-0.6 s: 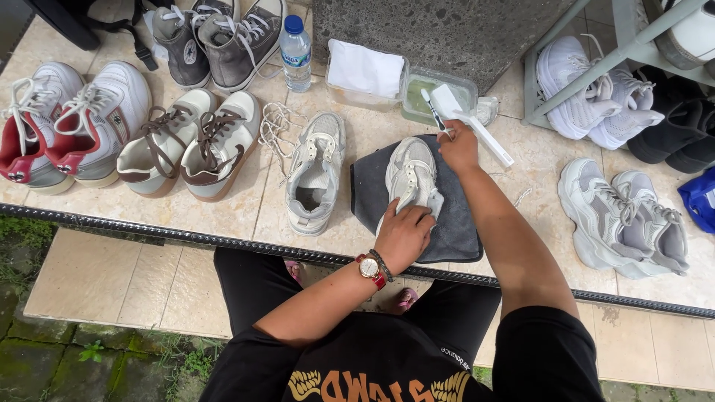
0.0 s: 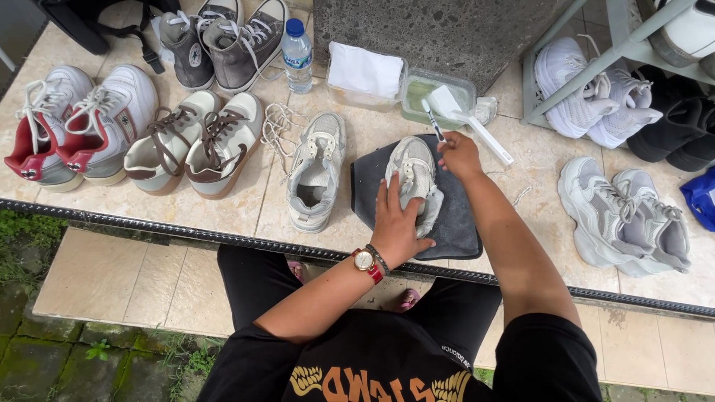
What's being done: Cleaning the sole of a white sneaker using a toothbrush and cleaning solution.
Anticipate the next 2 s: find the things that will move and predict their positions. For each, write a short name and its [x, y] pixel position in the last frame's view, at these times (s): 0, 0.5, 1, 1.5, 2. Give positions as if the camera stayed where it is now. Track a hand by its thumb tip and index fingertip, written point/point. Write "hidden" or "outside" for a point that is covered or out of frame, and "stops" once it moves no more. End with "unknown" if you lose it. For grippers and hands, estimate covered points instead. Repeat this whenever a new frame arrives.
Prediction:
off-white sneaker without laces: [412, 185] [418, 190] [425, 193] stops
white and blue toothbrush: [435, 123] [458, 157] [465, 158] [434, 178] [438, 178]
left hand: [428, 242]/[419, 204] [440, 230]/[445, 221] [445, 239]/[446, 229] stops
right hand: [442, 145]/[443, 138] [479, 174]/[471, 159] [478, 170]/[469, 157] [459, 182]/[448, 175] [463, 181]/[452, 172]

